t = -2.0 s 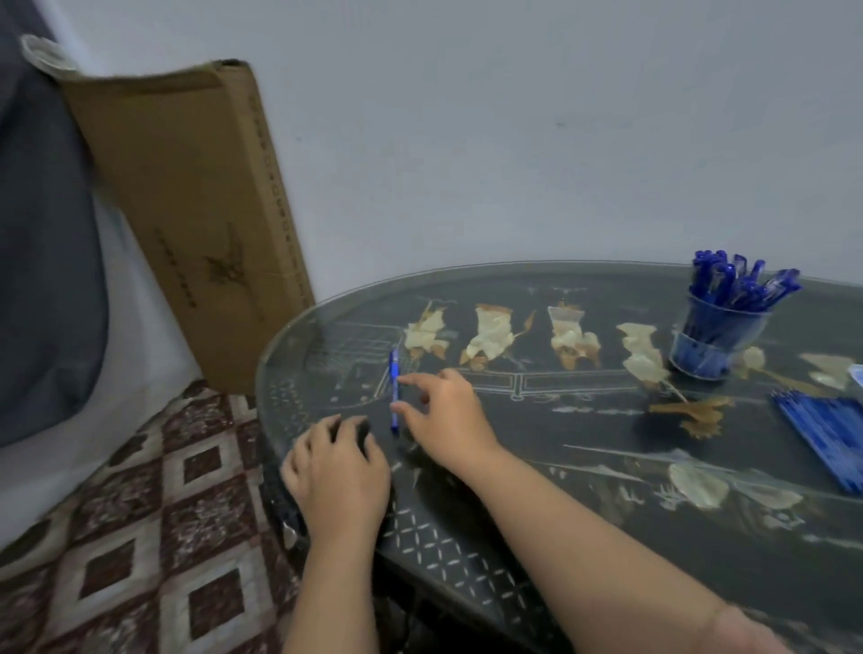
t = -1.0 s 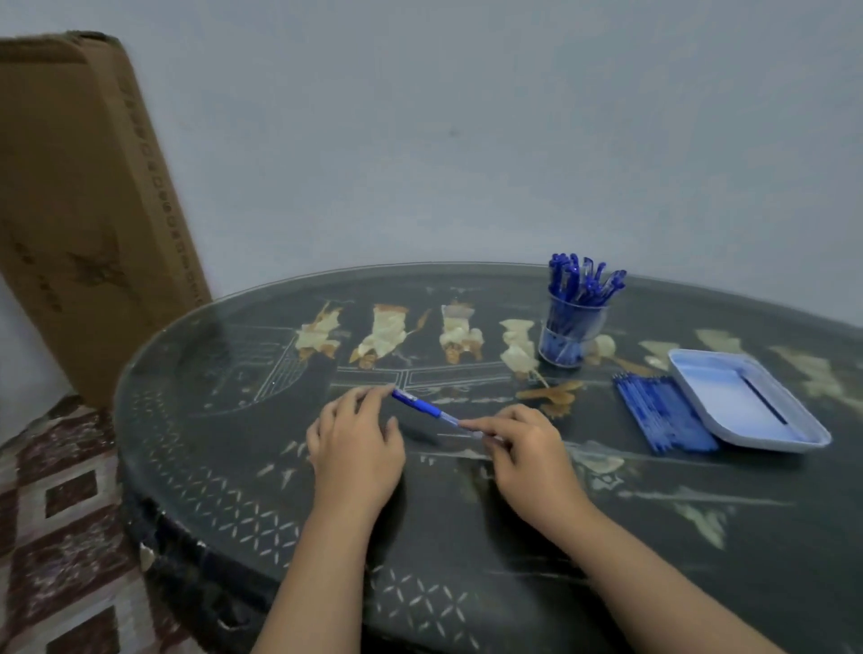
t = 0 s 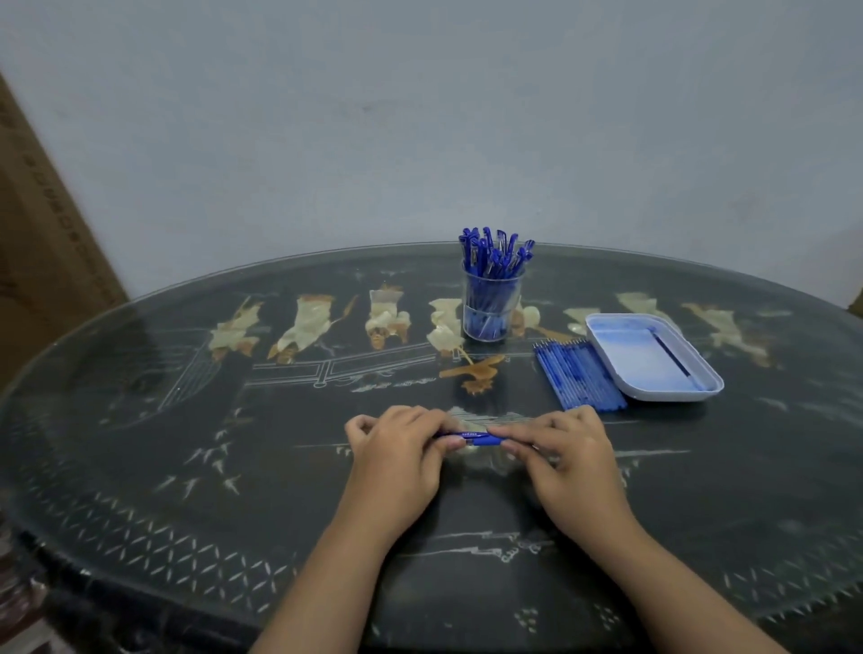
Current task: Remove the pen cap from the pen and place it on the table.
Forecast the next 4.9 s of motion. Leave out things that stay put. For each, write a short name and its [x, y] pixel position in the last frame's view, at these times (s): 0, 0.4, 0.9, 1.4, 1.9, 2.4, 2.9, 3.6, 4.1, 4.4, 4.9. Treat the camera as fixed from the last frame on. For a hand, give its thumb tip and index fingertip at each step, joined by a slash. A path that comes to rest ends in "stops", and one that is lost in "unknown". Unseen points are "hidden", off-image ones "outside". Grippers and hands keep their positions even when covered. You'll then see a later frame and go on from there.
clear pen barrel with blue grip: [507, 441] [529, 425] [516, 431] [515, 430] [516, 430] [517, 431] [520, 429] [523, 423] [522, 407] [502, 409] [495, 419]
pen cap with blue clip: [458, 437] [443, 417] [449, 435] stops
small silver pen tip cone: hidden [477, 415] [460, 427] [460, 425] [457, 426] [449, 425] [423, 422] [422, 439] hidden hidden hidden
thin blue ink cartridge: hidden hidden hidden hidden hidden hidden [446, 421] [459, 411] [522, 395] [505, 398] [500, 409]
left hand: [459, 437]/[458, 437] [423, 411]/[437, 421] [461, 434]/[460, 430] [466, 424]/[466, 423] [465, 434]/[463, 422] [447, 414]/[448, 444] [425, 433]/[427, 427] [426, 442]/[439, 425] [491, 444]/[476, 413] [503, 444]/[494, 412] [491, 441]/[494, 410]
right hand: [504, 450]/[490, 426] [513, 433]/[506, 412] [500, 441]/[490, 421] [501, 441]/[490, 421] [501, 440]/[490, 419] [503, 439]/[489, 420] [505, 438]/[493, 417] [506, 426]/[503, 398] [514, 392]/[521, 379] [502, 396]/[511, 380] [529, 366]/[521, 341]

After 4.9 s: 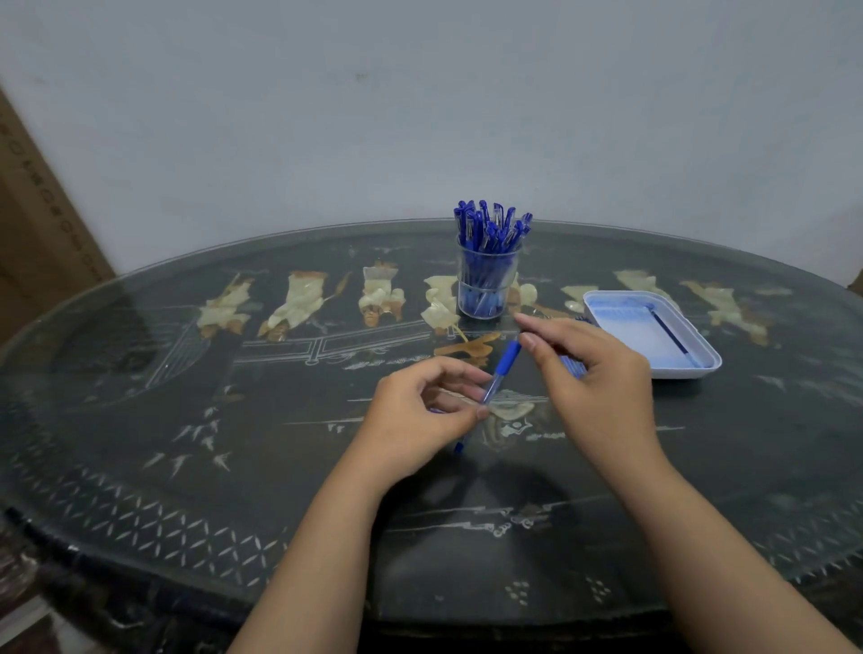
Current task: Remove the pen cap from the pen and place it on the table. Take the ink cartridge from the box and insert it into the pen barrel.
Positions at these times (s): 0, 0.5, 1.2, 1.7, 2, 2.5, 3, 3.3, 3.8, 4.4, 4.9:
clear pen barrel with blue grip: [488, 395] [480, 381] [396, 336] [402, 341] [404, 342] [416, 343] [437, 341] [442, 346] [444, 348] [440, 352] [434, 353]
thin blue ink cartridge: [494, 386] [522, 314] [540, 357] [549, 365] [548, 364] hidden hidden hidden hidden hidden hidden
dark blue ink cartridge: [667, 329] [667, 329] [667, 329] [667, 329] [667, 329] [664, 328] [661, 328] [652, 333] [551, 234] [515, 234] [495, 229]
left hand: [484, 418]/[488, 386] [472, 404]/[479, 375] [400, 359]/[391, 334] [405, 362]/[397, 338] [405, 363]/[399, 339] [417, 367]/[411, 341] [437, 366]/[435, 340] [442, 369]/[439, 342] [442, 372]/[442, 345] [435, 378]/[437, 351] [427, 380]/[431, 354]
right hand: [523, 341]/[515, 315] [539, 294]/[545, 266] [533, 331]/[529, 320] [536, 343]/[530, 332] [538, 338]/[528, 331] [619, 312]/[602, 304] [666, 353]/[662, 343] [670, 350]/[661, 347] [529, 285]/[527, 255] [489, 271]/[489, 247] [477, 274]/[473, 244]

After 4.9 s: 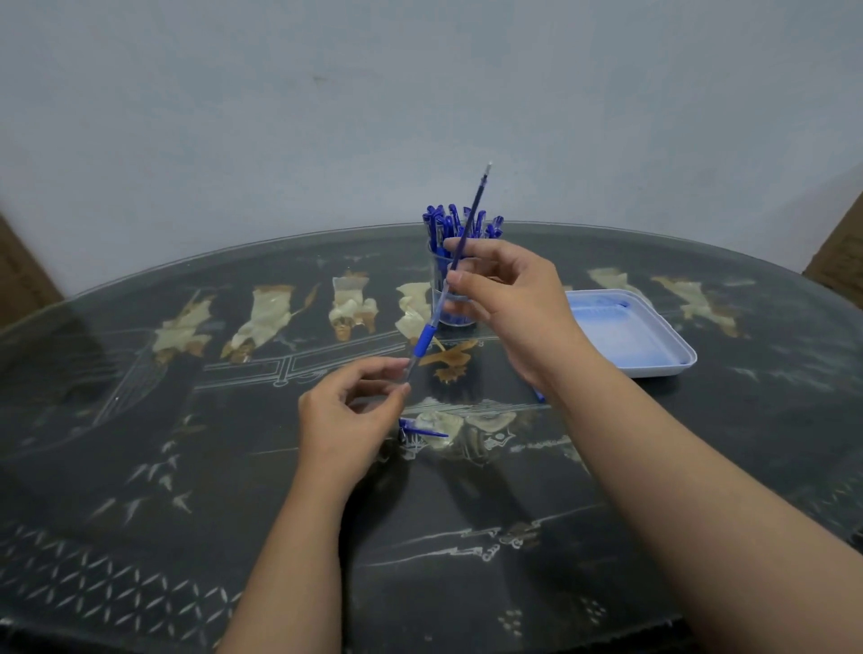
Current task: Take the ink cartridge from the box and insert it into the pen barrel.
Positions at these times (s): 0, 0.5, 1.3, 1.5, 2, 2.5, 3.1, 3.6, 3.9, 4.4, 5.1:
clear pen barrel with blue grip: [410, 368] [410, 369] [375, 357] [377, 363] [397, 374] [400, 380] [400, 379] [400, 377] [400, 377] [399, 381] [392, 373]
pen cap with blue clip: [421, 430] [421, 430] [421, 430] [421, 430] [421, 430] [421, 430] [421, 430] [421, 430] [421, 430] [421, 430] [457, 332]
small silver pen tip cone: hidden hidden [386, 428] [399, 438] [443, 314] [433, 338] [430, 335] [429, 330] [430, 330] [431, 332] [416, 320]
dark blue ink cartridge: [465, 236] [466, 251] [374, 347] [375, 355] hidden hidden hidden hidden hidden hidden hidden
left hand: [404, 396]/[406, 369] [405, 399]/[407, 370] [376, 387]/[372, 358] [377, 388]/[374, 360] [386, 397]/[396, 374] [388, 400]/[402, 379] [389, 400]/[400, 378] [389, 399]/[400, 375] [389, 400]/[400, 376] [387, 401]/[401, 377] [383, 396]/[392, 371]
right hand: [450, 283]/[444, 252] [450, 286]/[446, 262] [403, 408]/[397, 393] [393, 447]/[391, 432] [446, 324]/[446, 317] [427, 340]/[436, 341] [423, 338]/[427, 333] [426, 333]/[434, 322] [426, 331]/[432, 321] [427, 337]/[428, 334] [456, 335]/[449, 310]

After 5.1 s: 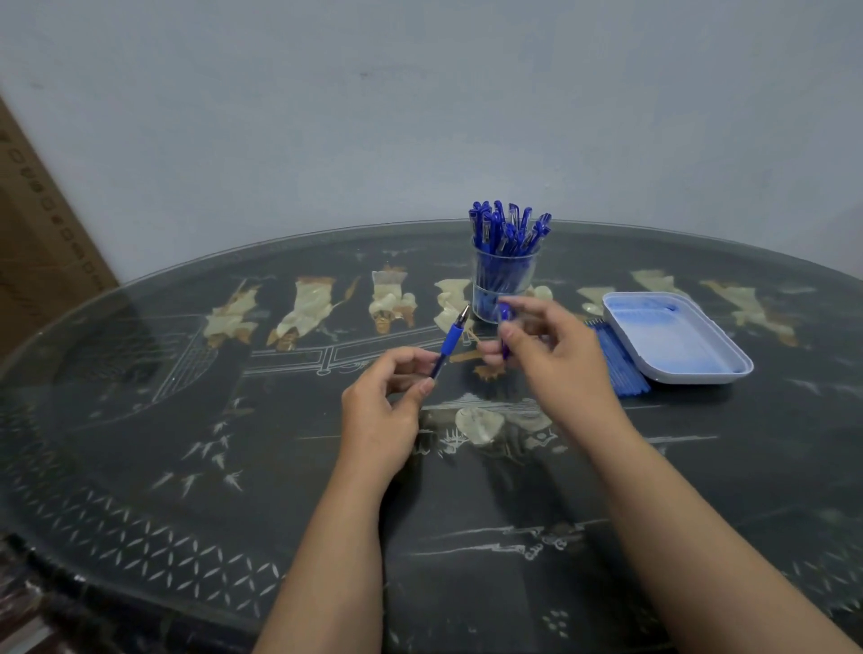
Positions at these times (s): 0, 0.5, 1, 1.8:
clear pen barrel with blue grip: [437, 367] [440, 365] [437, 365] [469, 294]
pen cap with blue clip: [506, 328] [470, 307] [465, 309] [506, 235]
right hand: [503, 331]/[497, 306] [464, 315]/[474, 294] [455, 321]/[467, 308] [492, 262]/[516, 215]

